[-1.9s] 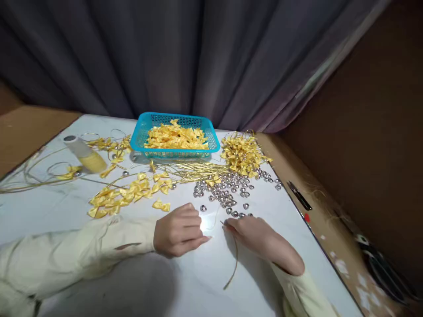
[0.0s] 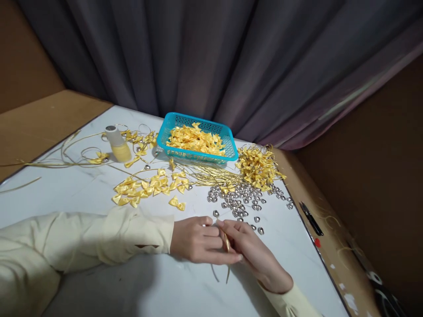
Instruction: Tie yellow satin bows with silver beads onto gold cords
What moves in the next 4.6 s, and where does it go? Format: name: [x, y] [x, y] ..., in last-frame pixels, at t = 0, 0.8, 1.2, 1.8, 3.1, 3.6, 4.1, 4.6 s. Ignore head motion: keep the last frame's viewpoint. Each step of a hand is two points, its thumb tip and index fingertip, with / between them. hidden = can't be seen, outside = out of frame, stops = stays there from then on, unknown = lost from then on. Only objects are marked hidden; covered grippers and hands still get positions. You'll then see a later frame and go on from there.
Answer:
short gold cord: [226, 244] [226, 210] [226, 207] [221, 204] [229, 229] [227, 240] [227, 240] [223, 243]
left hand: [223, 257]/[239, 269] [221, 194]/[224, 194] [222, 201]/[224, 203] [216, 202]/[215, 201] [227, 226]/[215, 239] [228, 236]/[215, 246] [227, 238]/[214, 246] [224, 242]/[211, 246]
right hand: [217, 218]/[227, 241] [229, 211]/[228, 227] [231, 225]/[224, 210] [226, 218]/[225, 203] [235, 231]/[233, 236] [234, 243]/[232, 230] [234, 248]/[229, 232] [230, 245]/[224, 248]

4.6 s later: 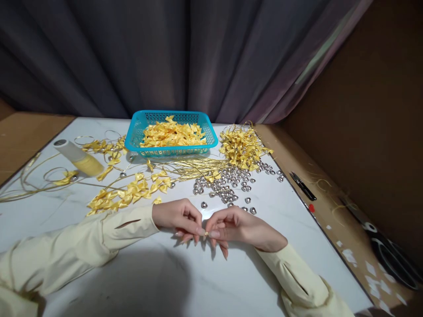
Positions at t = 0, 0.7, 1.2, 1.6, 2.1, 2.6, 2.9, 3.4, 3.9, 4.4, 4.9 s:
yellow satin bow with silver bead: hidden hidden hidden hidden hidden hidden hidden hidden [191, 235] [203, 264] [188, 239]
short gold cord: [206, 234] [205, 237] [205, 239] [206, 240] [204, 239] [204, 239] [203, 237] [205, 234] [215, 211] [224, 268] [231, 275]
left hand: [206, 233]/[196, 240] [209, 235]/[197, 245] [204, 239]/[201, 246] [204, 246]/[198, 250] [204, 243]/[198, 249] [204, 244]/[198, 249] [204, 242]/[197, 247] [210, 239]/[200, 244] [191, 240]/[184, 232] [196, 269]/[190, 269] [188, 239]/[191, 242]
right hand: [210, 236]/[208, 240] [207, 239]/[204, 246] [206, 240]/[205, 246] [206, 247]/[202, 247] [204, 245]/[200, 249] [204, 243]/[201, 248] [205, 242]/[200, 246] [209, 236]/[201, 239] [224, 219]/[218, 222] [230, 271]/[229, 279] [247, 283]/[239, 289]

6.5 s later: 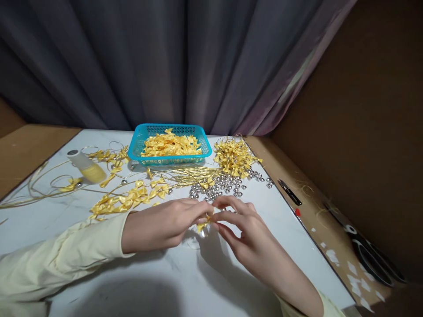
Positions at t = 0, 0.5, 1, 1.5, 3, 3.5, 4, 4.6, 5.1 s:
yellow satin bow with silver bead: [204, 223] [205, 222] [206, 216] [212, 219] [208, 215] [209, 216] [208, 212] [207, 204] [199, 187]
short gold cord: [210, 220] [211, 223] [211, 220] [214, 222] [218, 212] [215, 213] [213, 209] [211, 201] [210, 207]
left hand: [195, 220]/[212, 224] [205, 222]/[213, 221] [208, 221]/[216, 216] [210, 218]/[212, 212] [213, 222]/[204, 210] [211, 214]/[205, 226] [209, 211]/[203, 221] [206, 204]/[203, 214] [198, 190]/[196, 197]
right hand: [217, 222]/[205, 226] [216, 217]/[209, 224] [218, 219]/[206, 225] [220, 223]/[218, 208] [213, 214]/[213, 219] [208, 219]/[212, 218] [213, 209]/[214, 206] [208, 216]/[210, 218] [250, 222]/[262, 233]

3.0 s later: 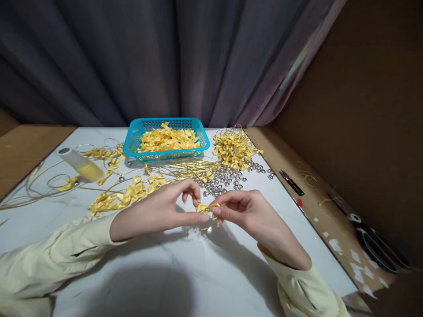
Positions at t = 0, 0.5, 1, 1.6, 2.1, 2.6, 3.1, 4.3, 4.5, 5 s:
yellow satin bow with silver bead: [204, 209] [205, 210] [205, 205] [204, 198] [197, 181] [194, 184] [203, 211] [202, 214] [201, 215] [202, 217]
short gold cord: [214, 205] [212, 206] [210, 202] [207, 195] [207, 200] [207, 205] [208, 210] [204, 218] [204, 219] [204, 222]
thin needle with thread: hidden hidden hidden hidden hidden hidden [287, 168] [216, 206] stops
left hand: [209, 216]/[201, 203] [208, 207]/[202, 220] [205, 204]/[200, 214] [202, 198]/[200, 208] [195, 184]/[194, 191] [192, 187]/[195, 193] [205, 210]/[200, 216] [201, 214]/[198, 220] [201, 215]/[198, 221] [202, 219]/[199, 224]
right hand: [209, 207]/[210, 212] [204, 213]/[208, 212] [210, 202]/[211, 200] [204, 210]/[206, 212] [247, 214]/[260, 225] [258, 188]/[261, 197] [292, 161]/[304, 143] [204, 201]/[214, 214] [204, 200]/[211, 213] [207, 203]/[209, 209]

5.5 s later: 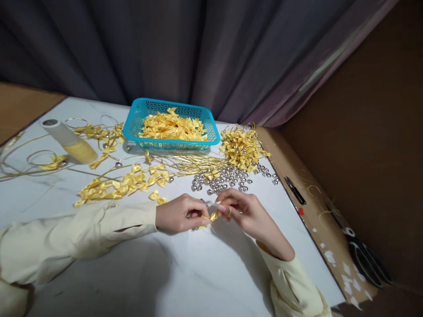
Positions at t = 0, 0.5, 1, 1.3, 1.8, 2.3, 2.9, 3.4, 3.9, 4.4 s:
yellow satin bow with silver bead: [209, 218] [209, 219] [209, 218] [210, 218] [210, 218] [210, 219] [210, 219] [210, 220] [210, 220] [205, 210]
thin needle with thread: [229, 211] [232, 211] [235, 213] [232, 208] [229, 208] [228, 209] [226, 209] [224, 211] [222, 210] [218, 212]
left hand: [209, 221]/[204, 226] [210, 221]/[204, 226] [209, 221]/[203, 225] [210, 220]/[204, 225] [210, 220]/[204, 225] [209, 221]/[205, 226] [208, 221]/[203, 227] [207, 223]/[202, 227] [207, 224]/[203, 230] [208, 212]/[202, 220]
right hand: [217, 204]/[218, 207] [218, 203]/[219, 211] [220, 207]/[222, 215] [218, 202]/[220, 210] [215, 200]/[217, 209] [215, 200]/[217, 209] [213, 201]/[216, 209] [211, 202]/[216, 213] [208, 203]/[216, 212] [210, 203]/[209, 212]

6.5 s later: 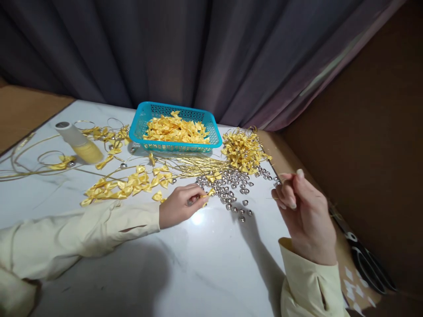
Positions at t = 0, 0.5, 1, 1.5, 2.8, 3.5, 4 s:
yellow satin bow with silver bead: [207, 196] [207, 198] [210, 208] [214, 212] [214, 219] [214, 219] [213, 213]
thin needle with thread: [269, 190] [306, 165] hidden hidden hidden hidden hidden
left hand: [208, 197]/[205, 205] [209, 198]/[205, 205] [213, 208]/[206, 214] [213, 215]/[206, 220] [213, 225]/[207, 231] [211, 225]/[204, 232] [212, 216]/[210, 222]
right hand: [296, 170]/[280, 175] [310, 170]/[291, 177] [250, 203]/[241, 210] [235, 220]/[241, 228] [225, 217]/[237, 226] [223, 219]/[235, 228] [217, 215]/[220, 216]

